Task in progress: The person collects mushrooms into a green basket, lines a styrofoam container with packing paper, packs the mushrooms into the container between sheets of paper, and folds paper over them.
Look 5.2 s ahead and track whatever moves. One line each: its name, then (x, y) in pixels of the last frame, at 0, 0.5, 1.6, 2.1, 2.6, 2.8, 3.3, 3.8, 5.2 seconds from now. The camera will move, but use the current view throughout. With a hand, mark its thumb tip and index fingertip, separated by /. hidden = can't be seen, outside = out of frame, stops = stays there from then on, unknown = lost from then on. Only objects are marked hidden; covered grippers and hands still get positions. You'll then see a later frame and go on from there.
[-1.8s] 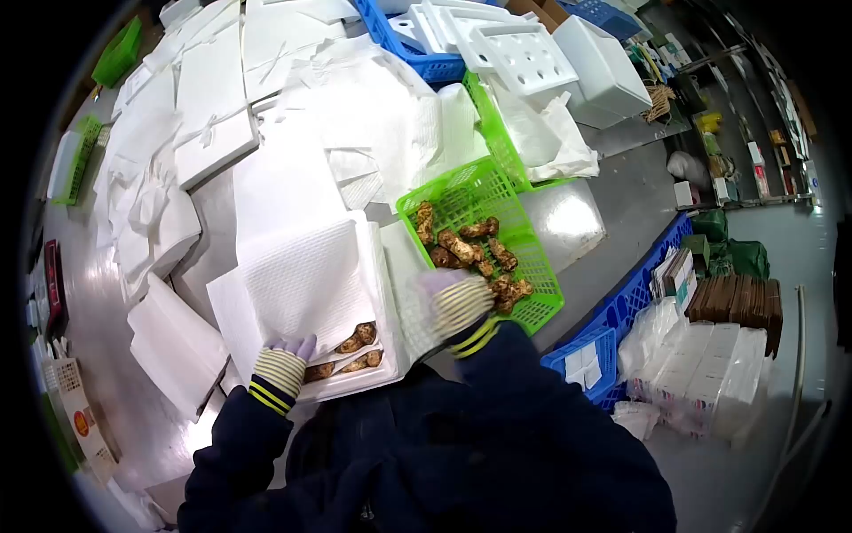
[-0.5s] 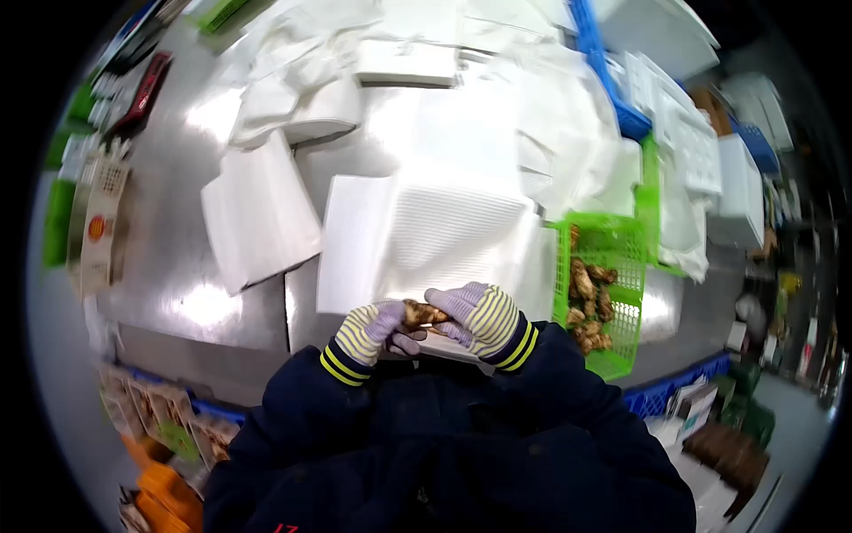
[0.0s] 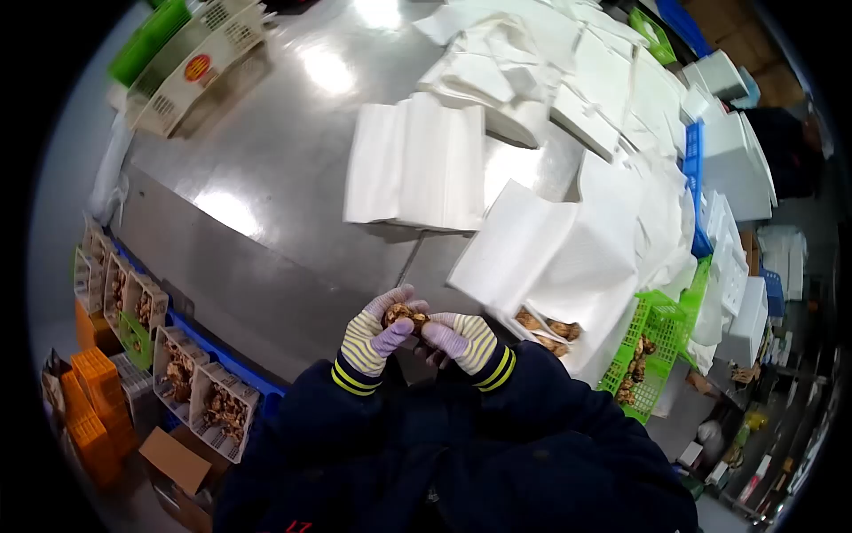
brown mushroom: (406, 318) (173, 356) (83, 287) (81, 269) (134, 307) (139, 305) (140, 308) (121, 304) (121, 80)
brown mushroom: hidden hidden hidden hidden (156, 290) (156, 290) (150, 292) (85, 280) (124, 80)
left hand: (405, 321)/(408, 292) (164, 374)/(165, 338) (78, 291)/(86, 275) (75, 269)/(85, 260) (129, 302)/(137, 298) (135, 302)/(141, 300) (137, 302)/(141, 305) (120, 301)/(123, 297) (115, 85)/(121, 84)
right hand: (427, 324)/(414, 332) (180, 347)/(184, 358) (84, 282)/(90, 295) (80, 263)/(83, 270) (136, 286)/(139, 287) (147, 291)/(146, 285) (148, 294)/(149, 292) (81, 282)/(85, 286) (121, 82)/(122, 84)

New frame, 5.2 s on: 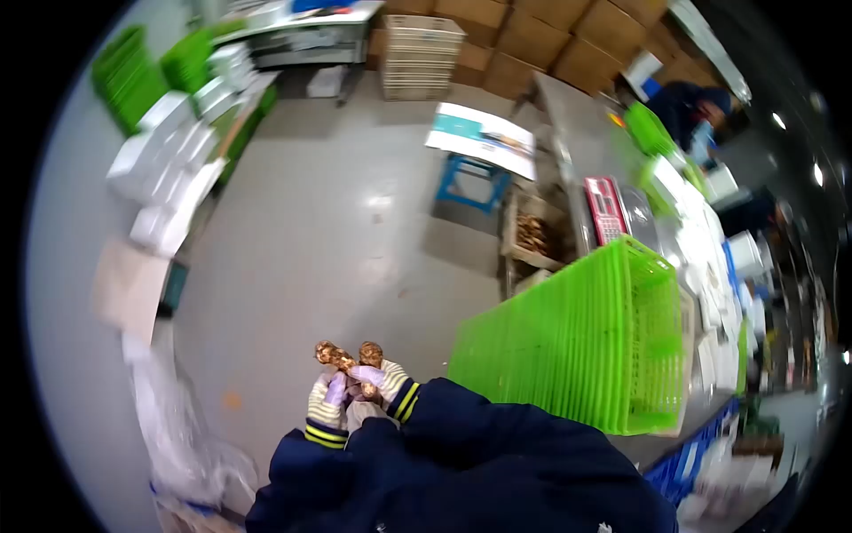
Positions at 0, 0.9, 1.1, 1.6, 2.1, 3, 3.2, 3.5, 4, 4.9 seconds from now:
brown mushroom: (370, 362) (471, 310) (484, 344) outside outside (684, 501) (696, 477) (717, 447) (740, 400) (724, 367)
left hand: (337, 378)/(343, 368) (408, 288)/(410, 295) (441, 308)/(445, 317) (519, 517)/(506, 522) outside (683, 503)/(682, 497) (696, 477)/(693, 471) (719, 448)/(717, 443) (732, 390)/(729, 386) (721, 367)/(720, 364)
right hand: (354, 368)/(348, 367) (462, 314)/(465, 302) (474, 358)/(470, 342) outside outside (677, 511)/(678, 504) (693, 485)/(692, 478) (711, 455)/(713, 449) (737, 407)/(739, 399) (724, 371)/(723, 368)

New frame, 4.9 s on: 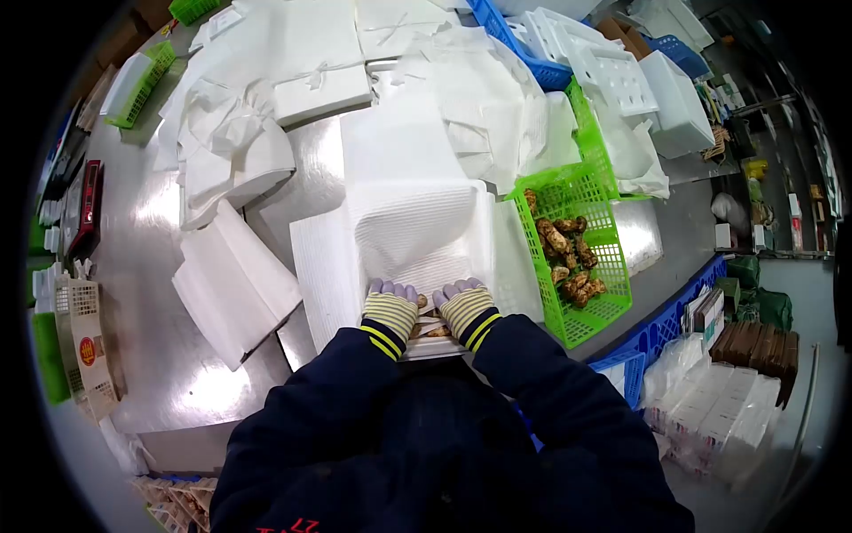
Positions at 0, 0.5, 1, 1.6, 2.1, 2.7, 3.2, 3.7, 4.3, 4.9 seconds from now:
brown mushroom: (554, 237) (554, 237) (554, 237) (550, 235) (440, 268) (433, 290) stops
brown mushroom: (560, 274) (560, 274) (560, 274) (560, 274) (560, 274) (560, 274) (560, 274) (560, 274) (550, 275) (414, 273)
long white ribbed paper liner: (413, 213) (414, 217) (414, 219) (418, 217) (416, 216) (420, 231) (418, 227) (414, 237) (423, 230) (424, 230)
left hand: (409, 301)/(408, 288) (395, 280)/(392, 278) (399, 308)/(395, 300) (418, 304)/(421, 281) (437, 282)/(441, 254) (402, 309)/(399, 301) (402, 264)/(397, 262) (396, 299)/(392, 294) (409, 288)/(427, 266) (364, 291)/(372, 266)
right hand: (445, 308)/(443, 296) (444, 280)/(441, 272) (448, 292)/(450, 291) (553, 252)/(559, 228) (495, 270)/(488, 252) (452, 289)/(450, 281) (440, 248)/(440, 244) (450, 288)/(450, 285) (551, 285)/(545, 268) (416, 293)/(411, 256)

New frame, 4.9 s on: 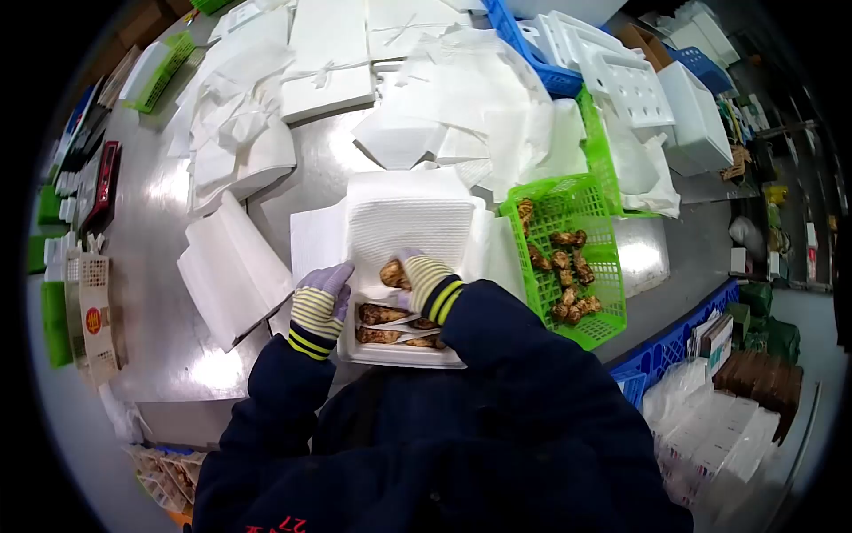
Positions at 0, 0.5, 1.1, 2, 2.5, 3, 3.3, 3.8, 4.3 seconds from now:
brown mushroom: (397, 276) (397, 276) (395, 295) stops
brown mushroom: (539, 259) (539, 259) (539, 259) (539, 259) (539, 259) (539, 259) (531, 256) (557, 240) (427, 275)
long white ribbed paper liner: (410, 233) (410, 233) (408, 245) (405, 251) (405, 252) (411, 239) (410, 243) stops
left hand: (343, 290)/(351, 266) (377, 278)/(389, 258) (383, 291)/(384, 282) (383, 284)/(381, 274) (378, 288)/(379, 280) (382, 296)/(396, 274) (382, 291)/(394, 273) (386, 295)/(393, 277) (385, 297)/(387, 282)
right hand: (396, 296)/(395, 259) (424, 296)/(428, 280) (430, 305)/(427, 290) (434, 285)/(435, 281) (438, 296)/(440, 293) (501, 276)/(496, 267) (537, 271)/(541, 239) (546, 254)/(569, 221) (437, 287)/(450, 256)

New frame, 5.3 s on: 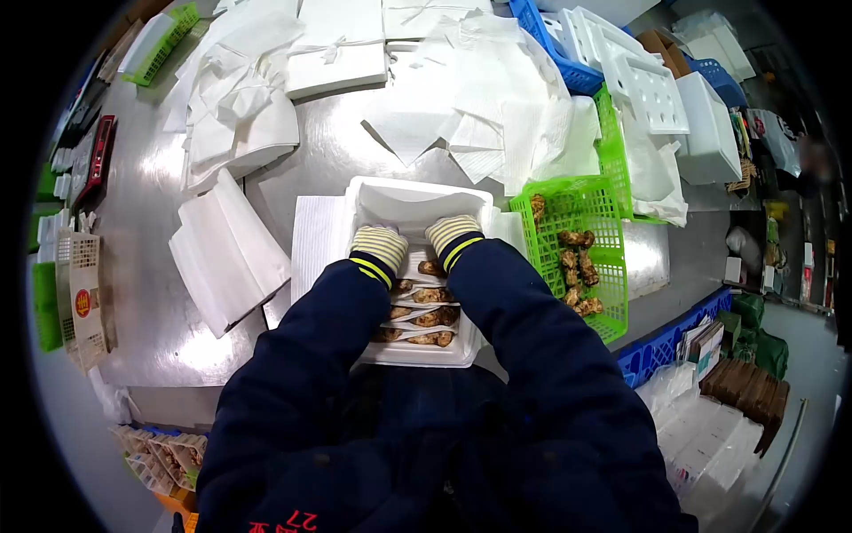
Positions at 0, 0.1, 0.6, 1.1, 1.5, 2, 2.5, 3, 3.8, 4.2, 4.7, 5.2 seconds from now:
brown mushroom: (570, 261) (570, 261) (570, 261) (570, 261) (570, 263) (407, 251) (400, 265) (392, 261) stops
long white ribbed paper liner: (415, 251) (416, 249) (418, 248) (410, 246) (413, 256) (413, 256) (414, 252) (417, 249) (415, 256) (415, 259) (416, 271) (410, 271)
left hand: (394, 240)/(391, 235) (393, 239)/(387, 236) (388, 262)/(385, 257) (376, 269)/(372, 267) (382, 269)/(395, 247) (354, 258)/(355, 236) (380, 272)/(387, 256) (397, 225)/(391, 225) (386, 257)/(391, 246) (385, 254)/(389, 247) (395, 292)/(387, 242) (399, 277)/(388, 231)
right hand: (438, 233)/(437, 232) (442, 240)/(442, 241) (443, 266)/(445, 261) (437, 267)/(438, 263) (563, 277)/(581, 260) (420, 264)/(416, 239) (429, 270)/(428, 260) (435, 229)/(434, 226) (403, 289)/(415, 282) (402, 286)/(411, 285) (434, 287)/(441, 255) (456, 276)/(461, 239)

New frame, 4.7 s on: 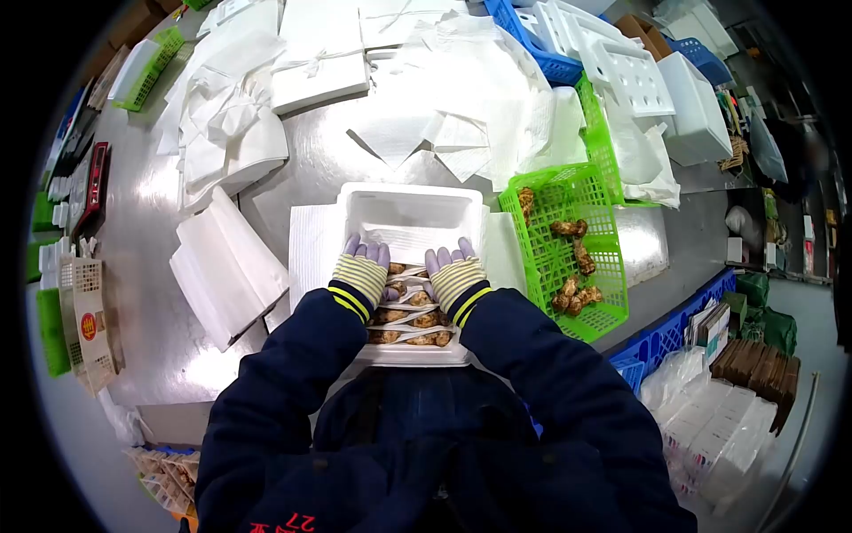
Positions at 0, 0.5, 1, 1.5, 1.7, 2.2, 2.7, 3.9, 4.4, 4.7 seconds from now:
white packing paper sheet: (493, 88) (493, 88) (493, 91) (487, 107) (506, 85) (534, 24) (507, 67) (403, 112) (392, 110) (405, 79)
left hand: (391, 295)/(379, 246) (391, 279)/(377, 234) (353, 263)/(325, 235) (356, 261)/(327, 236) (356, 264)/(325, 236) (406, 174)/(341, 118) (368, 8)/(369, 5) (318, 177)/(313, 155) (303, 114)/(295, 100) (352, 54)/(344, 40)
right hand: (429, 286)/(434, 255) (447, 273)/(448, 236) (459, 170)/(467, 140) (517, 55)/(514, 48) outside outside (606, 14)/(590, 9) (412, 195)/(421, 160) (529, 123)/(558, 97) (575, 117)/(579, 124)

